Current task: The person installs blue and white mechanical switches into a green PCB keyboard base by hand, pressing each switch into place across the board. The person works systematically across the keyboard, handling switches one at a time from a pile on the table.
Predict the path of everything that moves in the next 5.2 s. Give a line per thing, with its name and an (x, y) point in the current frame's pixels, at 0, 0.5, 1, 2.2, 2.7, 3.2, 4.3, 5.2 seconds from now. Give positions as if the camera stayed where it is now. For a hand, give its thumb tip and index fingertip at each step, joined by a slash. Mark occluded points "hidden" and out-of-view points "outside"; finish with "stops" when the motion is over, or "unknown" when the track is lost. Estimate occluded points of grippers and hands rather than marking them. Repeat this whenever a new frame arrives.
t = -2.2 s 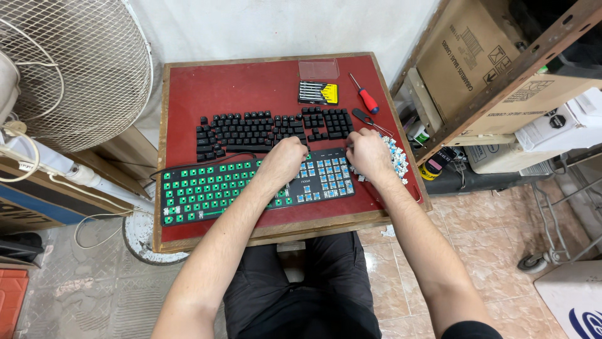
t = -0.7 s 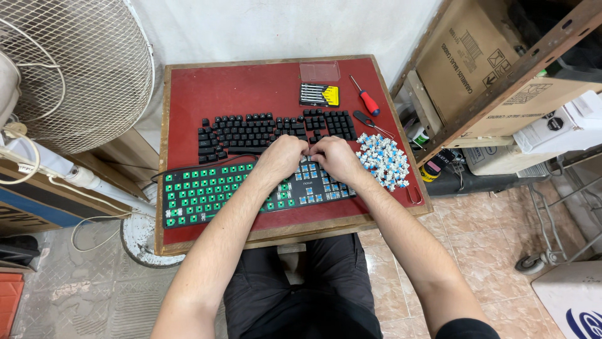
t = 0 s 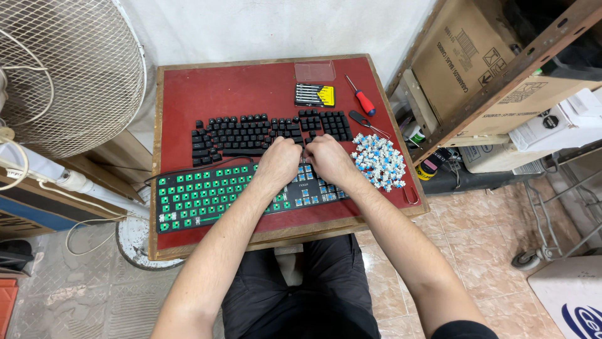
blue and white keyboard switch: hidden hidden hidden hidden (325, 143) (263, 164) hidden hidden
blue and white keyboard switch: hidden hidden hidden hidden (333, 142) (287, 158) stops
left hand: (300, 157)/(294, 159) (304, 151)/(301, 155) (295, 158)/(294, 157) (360, 144)/(357, 136) (325, 150)/(329, 137) (260, 169)/(264, 163) (275, 175)/(278, 174) (283, 160)/(284, 155)
right hand: (306, 160)/(310, 159) (312, 158)/(310, 156) (307, 158)/(306, 155) (366, 131)/(363, 129) (339, 146)/(334, 136) (288, 160)/(283, 152) (291, 164)/(289, 153) (318, 157)/(307, 132)

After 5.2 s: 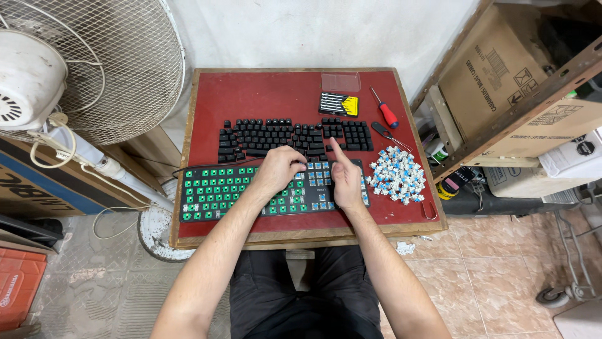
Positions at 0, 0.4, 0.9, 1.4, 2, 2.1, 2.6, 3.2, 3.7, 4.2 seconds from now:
blue and white keyboard switch: hidden hidden hidden hidden hidden hidden (394, 154) (325, 159) (276, 168) hidden
blue and white keyboard switch: hidden hidden hidden hidden hidden hidden (402, 154) (349, 150) (295, 165) (288, 168)
left hand: (305, 166)/(307, 160) (304, 169)/(303, 168) (302, 169)/(299, 169) (303, 164)/(302, 163) (394, 157)/(395, 151) (399, 159)/(399, 149) (392, 156)/(398, 150) (322, 164)/(327, 151) (275, 171)/(279, 165) (283, 171)/(284, 167)
right hand: (340, 164)/(331, 140) (353, 161)/(352, 134) (360, 159)/(354, 134) (368, 156)/(353, 147) (415, 152)/(413, 145) (409, 152)/(407, 144) (402, 155)/(402, 144) (350, 156)/(349, 142) (297, 170)/(293, 160) (292, 170)/(291, 165)

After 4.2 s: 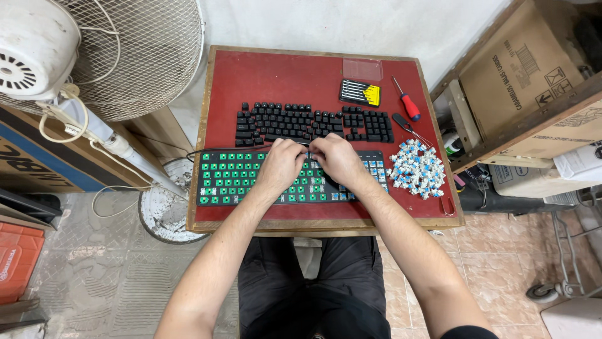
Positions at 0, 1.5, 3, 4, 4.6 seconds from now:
blue and white keyboard switch: hidden hidden hidden (435, 166) (352, 157)
left hand: (304, 157)/(305, 153) (306, 157)/(303, 157) (352, 162)/(351, 160) (413, 183)/(414, 178) (336, 160)/(343, 153)
right hand: (314, 157)/(313, 151) (312, 156)/(317, 153) (372, 170)/(370, 163) (438, 169)/(437, 160) (357, 161)/(356, 153)

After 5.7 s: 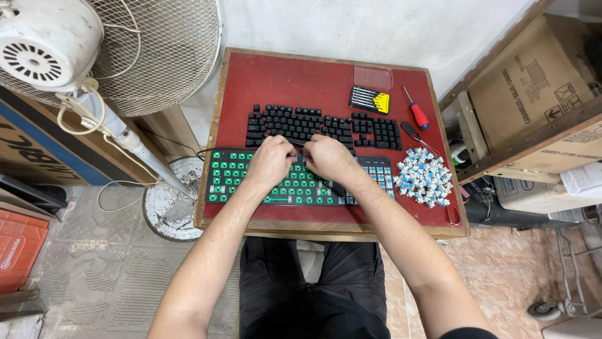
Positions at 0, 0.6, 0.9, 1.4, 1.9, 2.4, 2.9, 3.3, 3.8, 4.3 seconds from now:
blue and white keyboard switch: hidden hidden hidden hidden (394, 172) (323, 167) (319, 174) stops
blue and white keyboard switch: hidden hidden hidden hidden (400, 180) (332, 173) (327, 175) (326, 170) stops
left hand: (294, 159)/(293, 157) (294, 159)/(291, 158) (342, 168)/(344, 163) (395, 179)/(393, 177) (390, 173)/(394, 167) (321, 170)/(324, 164) (317, 177)/(319, 170) stops
right hand: (308, 160)/(309, 158) (311, 162)/(310, 162) (357, 176)/(355, 164) (406, 196)/(407, 189) (400, 186)/(401, 176) (329, 175)/(330, 169) (325, 177)/(325, 171) (331, 176)/(326, 175) stops

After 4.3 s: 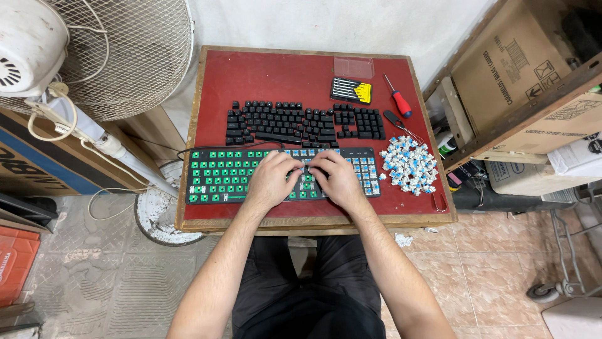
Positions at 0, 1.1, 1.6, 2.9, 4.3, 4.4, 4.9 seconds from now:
left hand: (299, 171)/(301, 168) (300, 172)/(302, 169) (317, 166)/(316, 161) (290, 164)/(292, 154) (290, 162)/(288, 166) (291, 161)/(292, 164) (284, 164)/(288, 162)
right hand: (312, 168)/(308, 165) (311, 171)/(313, 170) (373, 176)/(370, 168) (304, 160)/(297, 153) (301, 164)/(303, 165) (301, 162)/(301, 166) (333, 167)/(328, 163)

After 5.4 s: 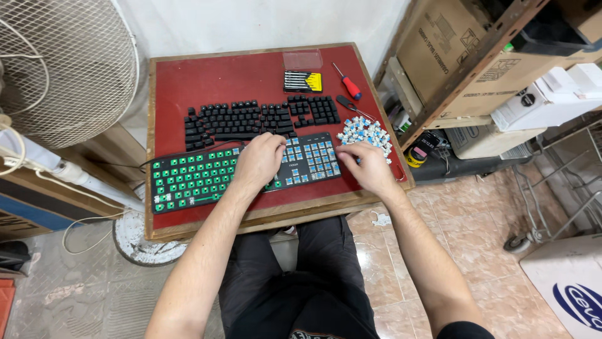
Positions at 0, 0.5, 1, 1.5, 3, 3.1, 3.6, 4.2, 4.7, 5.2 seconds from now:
left hand: (282, 146)/(284, 145) (245, 132)/(250, 129) (303, 147)/(305, 145) (351, 156)/(350, 152) (255, 164)/(254, 164) stops
right hand: (340, 153)/(336, 149) (342, 156)/(338, 153) (356, 147)/(353, 143) (365, 170)/(365, 165) (269, 168)/(268, 166) stops

